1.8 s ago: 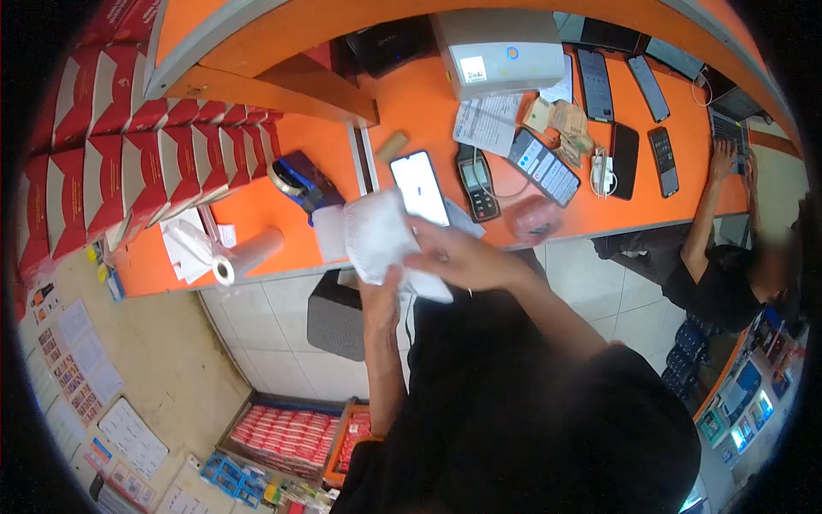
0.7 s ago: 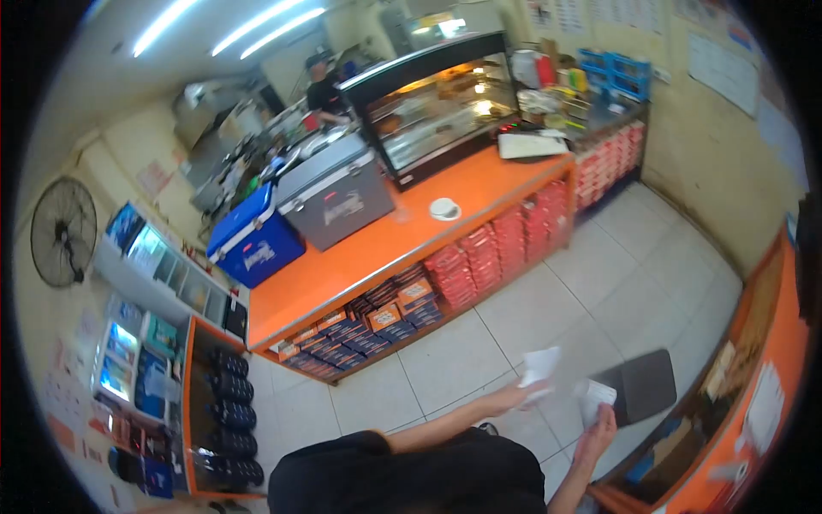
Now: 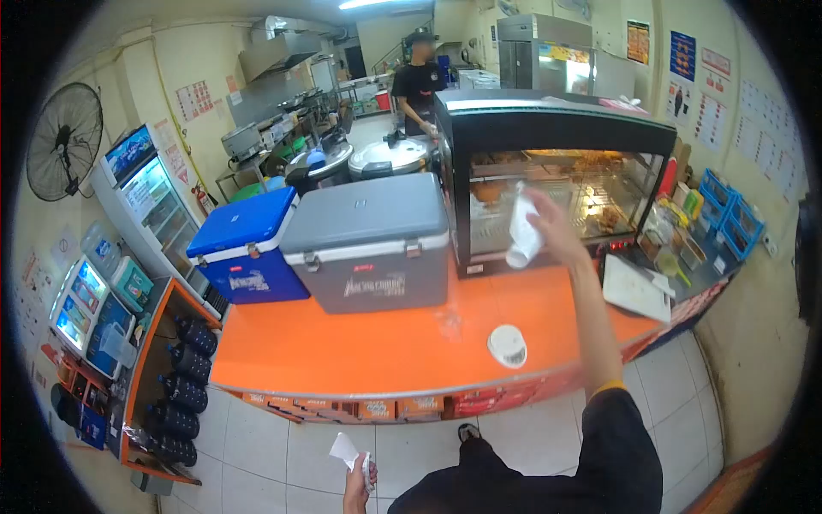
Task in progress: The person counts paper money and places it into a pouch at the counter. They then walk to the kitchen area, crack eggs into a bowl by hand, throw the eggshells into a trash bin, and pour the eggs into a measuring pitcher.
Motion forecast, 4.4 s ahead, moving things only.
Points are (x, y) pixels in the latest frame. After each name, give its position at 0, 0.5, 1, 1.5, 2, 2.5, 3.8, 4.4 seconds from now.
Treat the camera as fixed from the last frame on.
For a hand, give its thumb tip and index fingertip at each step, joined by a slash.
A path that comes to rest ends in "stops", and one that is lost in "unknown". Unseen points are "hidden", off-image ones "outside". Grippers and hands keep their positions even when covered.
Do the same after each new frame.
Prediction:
white paper receipt: (523, 229) (512, 141) (506, 129) (481, 121) hidden hidden hidden hidden
white paper slip: (351, 456) (372, 397) (376, 386) (382, 381) (320, 396) (187, 429) (118, 486) (143, 478)
left hand: (365, 451)/(370, 459) (384, 391)/(389, 401) (386, 380)/(392, 390) (395, 374)/(399, 382) (314, 384)/(321, 377) (204, 444)/(180, 430) (118, 491)/(120, 494) (169, 513)/(172, 510)
right hand: (528, 213)/(526, 189) (519, 130)/(514, 110) (516, 120)/(509, 105) (491, 123)/(490, 109) (418, 194)/(416, 170) (184, 428)/(187, 430) (117, 485)/(118, 486) (142, 477)/(140, 477)

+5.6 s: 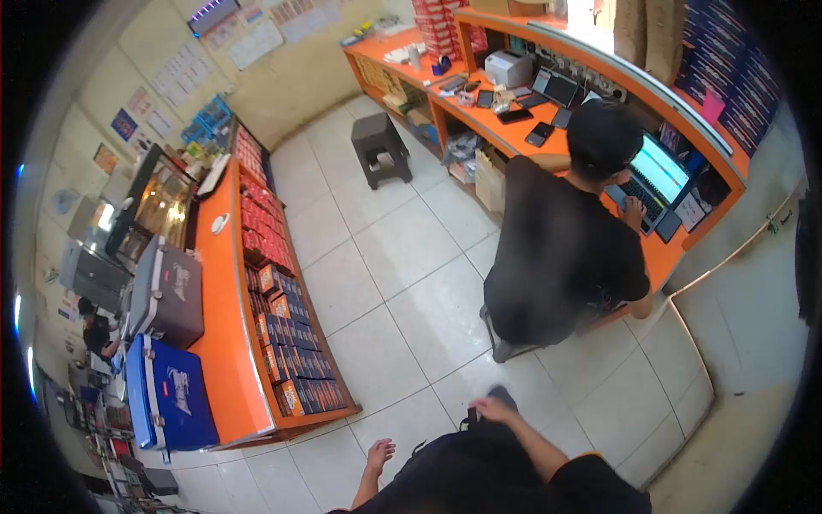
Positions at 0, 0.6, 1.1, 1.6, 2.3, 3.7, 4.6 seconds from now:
stack of banknotes: (505, 100) (505, 100) (505, 100) (507, 92) (488, 84) (467, 101) (469, 100)
left hand: (386, 439)/(391, 437) (359, 324)/(362, 325) (373, 161)/(375, 166) (480, 81)/(483, 78) (482, 78)/(487, 77) (465, 100)/(473, 97) (468, 101)/(473, 101)
right hand: (477, 405)/(471, 404) (443, 205)/(442, 200) (494, 90)/(505, 90) (506, 94)/(509, 91) (488, 83)/(494, 88) (464, 102)/(469, 98) (470, 94)/(474, 95)

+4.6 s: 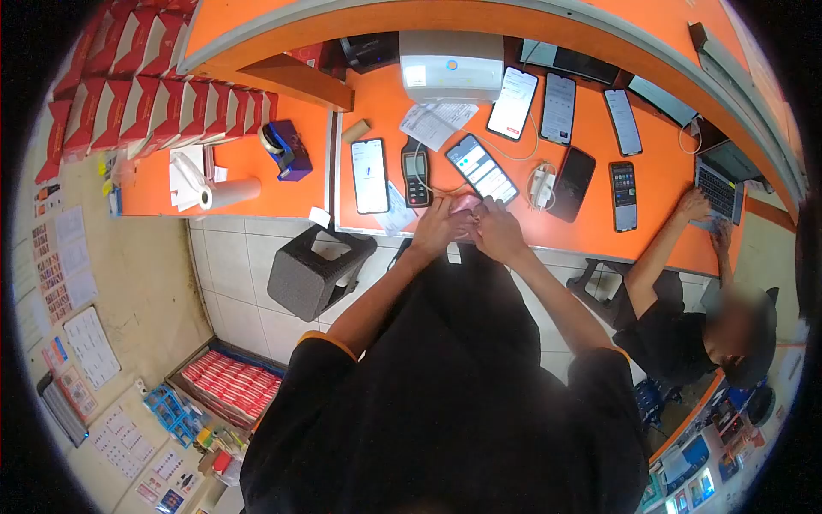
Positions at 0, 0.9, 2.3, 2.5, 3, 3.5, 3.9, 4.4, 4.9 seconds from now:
pink zippered pouch: (464, 212) (466, 213) (477, 241) (476, 238) (465, 228) (450, 242) (449, 262) (437, 227) (441, 252)
left hand: (464, 224)/(467, 212) (461, 225)/(468, 216) (475, 237)/(481, 223) (468, 233)/(471, 219) (459, 219)/(455, 194) (446, 220)/(453, 200) (452, 259)/(454, 223) (405, 199)/(437, 197) (430, 248)/(446, 209)
right hand: (472, 226)/(475, 215) (457, 235)/(450, 226) (485, 234)/(477, 230) (492, 242)/(479, 233) (492, 245)/(477, 234) (465, 235)/(466, 229) (462, 252)/(461, 221) (451, 269)/(456, 252) (477, 224)/(471, 199)

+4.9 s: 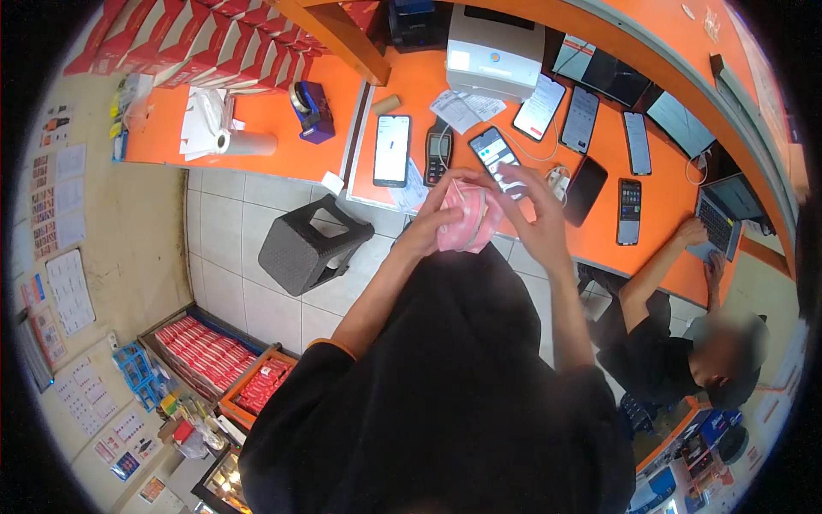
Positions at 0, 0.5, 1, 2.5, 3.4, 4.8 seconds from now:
pink zippered pouch: (467, 217) (467, 195) (463, 219) hidden hidden hidden
left hand: (460, 208)/(476, 178) (464, 173)/(483, 166) (470, 209)/(453, 194) (419, 396)/(420, 391) (548, 493)/(546, 490) outside
right hand: (505, 195)/(504, 171) (480, 219)/(481, 194) (474, 230)/(482, 195) (410, 334)/(412, 330) (513, 499)/(513, 498) outside

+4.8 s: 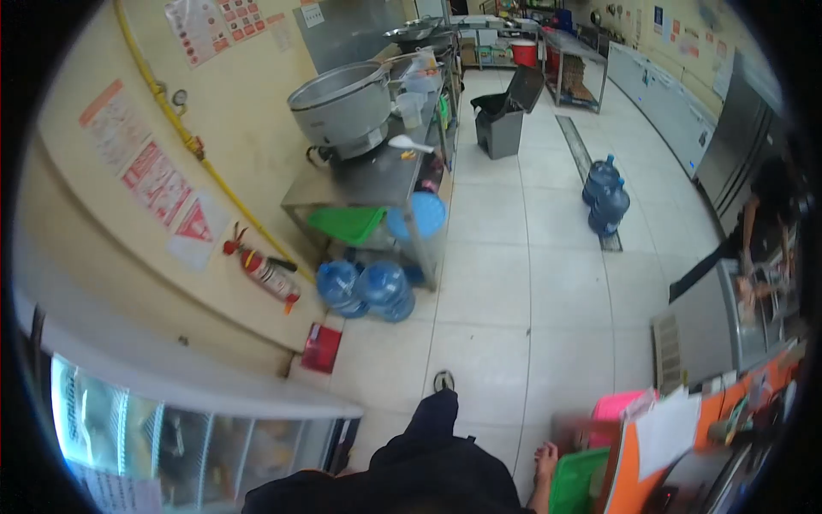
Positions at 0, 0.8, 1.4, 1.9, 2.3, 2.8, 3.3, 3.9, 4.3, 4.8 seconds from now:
brown egg: hidden hidden hidden hidden (434, 73) (434, 72) (423, 58) (427, 60) stops
left hand: (372, 463)/(371, 462) (480, 115)/(481, 115) (434, 65)/(430, 62) (433, 70)/(428, 69) (418, 69)/(419, 72) (419, 70)/(417, 75) (418, 63)/(418, 66) stops
right hand: (545, 444)/(545, 441) (545, 237)/(546, 240) (500, 93)/(500, 96) (454, 60)/(452, 60) (436, 73)/(430, 73) (437, 71)/(430, 73) (427, 59)/(422, 55) (426, 61)/(421, 61) stops

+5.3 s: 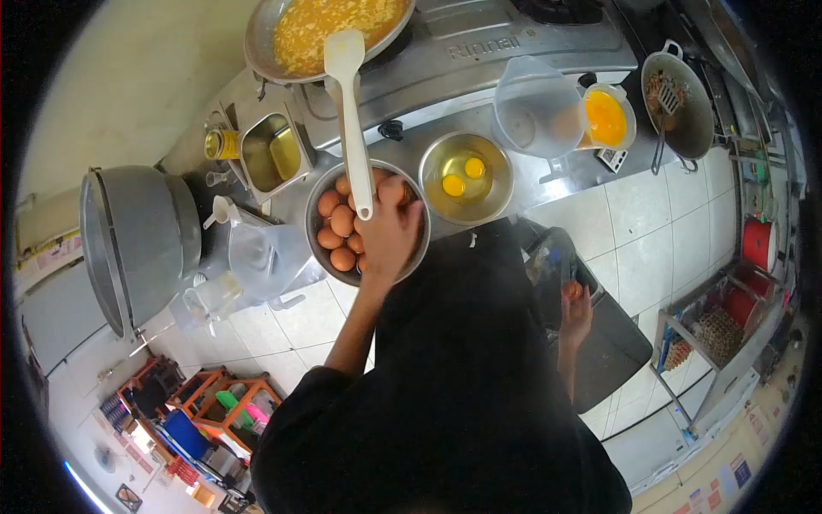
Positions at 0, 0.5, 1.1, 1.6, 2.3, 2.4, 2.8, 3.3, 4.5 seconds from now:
brown egg: (573, 290) (532, 228) (493, 181) (495, 180) (494, 184) (498, 187) (515, 202) (571, 320) (478, 180)
brown egg: (399, 194) (438, 197) (458, 179) (472, 166) (473, 166) (468, 168) (499, 179) hidden hidden
brown egg: hidden hidden hidden hidden hidden hidden hidden (385, 180) (451, 176)
left hand: (417, 202)/(403, 173) (416, 182)/(440, 174) (469, 192)/(461, 157) (472, 183)/(476, 144) (466, 178)/(479, 145) (458, 178)/(474, 147) (500, 195)/(499, 155) (410, 197)/(393, 173) (432, 166)/(437, 156)
right hand: (567, 296)/(587, 286) (514, 231)/(540, 202) (476, 187)/(475, 152) (482, 178)/(479, 149) (481, 176)/(483, 150) (484, 179)/(484, 155) (490, 191)/(513, 159) (573, 310)/(589, 306) (477, 188)/(496, 162)

